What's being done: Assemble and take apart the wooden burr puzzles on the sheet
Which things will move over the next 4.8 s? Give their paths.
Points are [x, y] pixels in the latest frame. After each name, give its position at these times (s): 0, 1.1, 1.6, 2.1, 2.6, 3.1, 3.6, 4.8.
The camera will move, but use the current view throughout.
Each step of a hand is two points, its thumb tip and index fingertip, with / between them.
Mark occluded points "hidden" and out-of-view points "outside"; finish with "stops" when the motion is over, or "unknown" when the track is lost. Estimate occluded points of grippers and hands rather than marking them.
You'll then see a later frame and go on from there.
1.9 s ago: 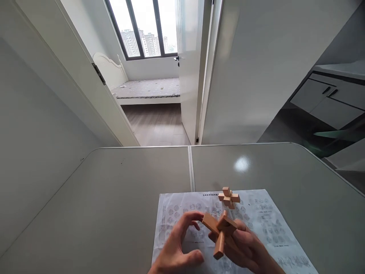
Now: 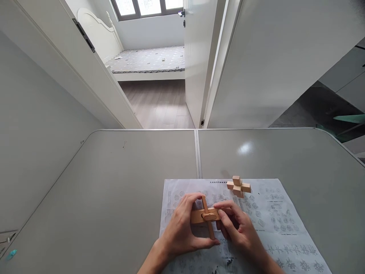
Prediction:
wooden slat with side notch: [208, 218] [212, 219] [214, 216] [216, 216] [214, 216] [212, 212] [213, 213] [220, 209]
wooden slat with oval slot: [200, 217] [200, 213] [201, 213] [202, 214] [201, 213] [213, 209] [214, 210] [205, 206]
notched wooden slat with black mark: [210, 216] [209, 212] [207, 212] [203, 209] [202, 209] [200, 203] [200, 206] [190, 198]
left hand: [217, 245]/[205, 199] [210, 233]/[206, 196] [213, 236]/[208, 195] [217, 244]/[210, 193] [203, 214]/[208, 197] [201, 209]/[204, 210] [200, 210]/[204, 213] [196, 202]/[198, 204]
right hand: [218, 212]/[213, 212] [216, 207]/[215, 212] [216, 206]/[214, 212] [214, 209]/[211, 208] [214, 210]/[209, 203] [213, 215]/[210, 201] [207, 234]/[209, 193] [211, 225]/[215, 192]

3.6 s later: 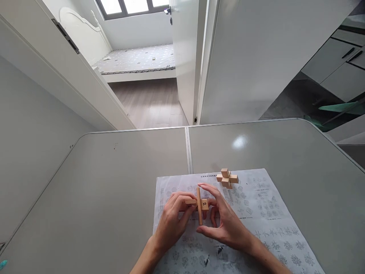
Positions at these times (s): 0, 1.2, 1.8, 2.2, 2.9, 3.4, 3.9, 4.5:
wooden slat with side notch: [200, 206] [206, 202] [198, 209] [197, 214] [196, 205] stops
wooden slat with oval slot: [204, 204] [195, 201] [189, 194] [188, 198] [199, 206] [205, 215] stops
notched wooden slat with black mark: [190, 202] [181, 195] [176, 190] [177, 192] [187, 203] [193, 209] stops
left hand: [191, 205]/[194, 208] [186, 199]/[189, 200] [181, 192]/[181, 194] [182, 193]/[182, 200] [191, 204]/[192, 208] [197, 209]/[198, 212] [197, 209]/[198, 214] [194, 207]/[195, 213]
right hand: [198, 228]/[199, 188] [201, 218]/[205, 187] [197, 226]/[196, 194] [196, 227]/[192, 199] [197, 223]/[203, 186] [198, 222]/[200, 197] stops

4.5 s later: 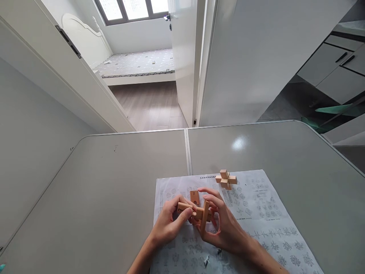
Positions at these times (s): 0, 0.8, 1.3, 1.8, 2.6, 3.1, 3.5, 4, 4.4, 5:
wooden slat with side notch: [195, 203] [195, 203] [195, 203] [195, 203] [194, 211] [191, 204] [190, 203] [190, 202] [190, 203] [192, 206]
wooden slat with oval slot: [205, 218] [205, 210] [203, 208] [203, 208] [202, 208] [202, 203] [203, 202] [204, 203] [203, 203] [202, 205]
notched wooden slat with black mark: [192, 210] [169, 194] [181, 203] [183, 205] [185, 213] [182, 209] [181, 209] [181, 209] [182, 209] [182, 212]
left hand: [193, 208]/[195, 214] [169, 189]/[169, 197] [182, 198]/[181, 190] [184, 198]/[185, 189] [200, 226]/[199, 194] [192, 214]/[193, 191] [193, 213]/[192, 190] [193, 214]/[192, 190] [193, 214]/[192, 190] [193, 218]/[195, 194]
right hand: [198, 226]/[201, 200] [199, 223]/[201, 190] [198, 223]/[199, 188] [197, 222]/[200, 187] [199, 224]/[200, 188] [197, 216]/[201, 184] [198, 215]/[202, 183] [200, 215]/[200, 185] [199, 217]/[199, 184] [199, 221]/[198, 186]

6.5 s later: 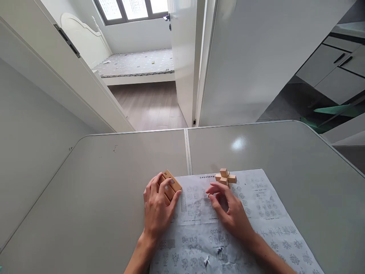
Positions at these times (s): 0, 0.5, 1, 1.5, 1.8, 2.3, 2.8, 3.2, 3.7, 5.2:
light wooden cross burr puzzle: [226, 178] [226, 178] [229, 175] [229, 175] [229, 175] [229, 176] [229, 175] [229, 174] [231, 169] [202, 200]
left hand: [175, 190]/[172, 180] [175, 190]/[172, 180] [176, 192]/[176, 183] [178, 193]/[179, 185] [177, 193]/[180, 186] [178, 194]/[180, 187] [178, 193]/[180, 188] [178, 194]/[180, 187] [178, 194]/[180, 188] [195, 224]/[188, 191]
right hand: [213, 196]/[209, 187] [215, 191]/[214, 183] [219, 189]/[221, 177] [217, 190]/[219, 177] [218, 189]/[220, 178] [215, 190]/[217, 181] [217, 189]/[219, 184] [219, 186]/[222, 179] [218, 185]/[223, 173] [217, 214]/[212, 217]

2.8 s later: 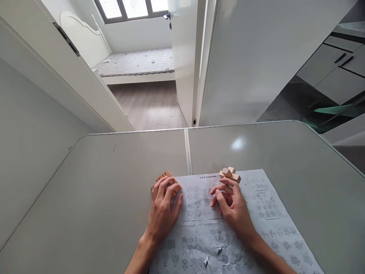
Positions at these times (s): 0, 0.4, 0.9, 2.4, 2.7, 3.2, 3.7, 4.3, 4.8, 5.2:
light wooden cross burr puzzle: [230, 176] [230, 174] [231, 170] [203, 201] [195, 212] [195, 208] [198, 216] [202, 230] [205, 227] [206, 224]
left hand: [178, 193]/[181, 188] [178, 194]/[181, 188] [178, 194]/[181, 188] [196, 225]/[189, 191] [195, 222]/[199, 197] [199, 220]/[194, 198] [211, 243]/[202, 205] [212, 266]/[212, 216] [221, 257]/[208, 212] [223, 252]/[207, 209]
right hand: [217, 189]/[219, 184] [219, 186]/[222, 179] [219, 186]/[224, 173] [218, 215]/[213, 217] [206, 237]/[204, 237] [204, 213]/[202, 207] [204, 225]/[199, 225] [202, 240]/[207, 249] [203, 226]/[204, 236] [206, 222]/[200, 220]

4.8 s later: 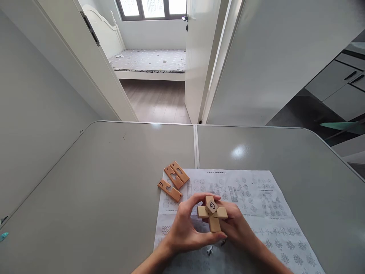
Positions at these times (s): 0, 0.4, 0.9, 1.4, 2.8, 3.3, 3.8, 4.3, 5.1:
light wooden cross burr puzzle: [212, 213] [213, 211] [211, 208] [212, 205] [203, 196] [214, 200] [212, 204] [214, 202] [212, 207]
left hand: [228, 242]/[217, 200] [230, 238]/[216, 196] [225, 232]/[213, 192] [222, 224]/[209, 196] [207, 199]/[203, 197] [208, 203]/[213, 195] [217, 215]/[212, 193] [214, 213]/[212, 193] [209, 208]/[212, 203]
right hand: [209, 214]/[209, 224] [211, 212]/[205, 209] [210, 208]/[205, 205] [217, 203]/[217, 203] [212, 202]/[210, 189] [207, 211]/[211, 187] [209, 210]/[210, 192] [207, 210]/[211, 190] [203, 217]/[206, 196]

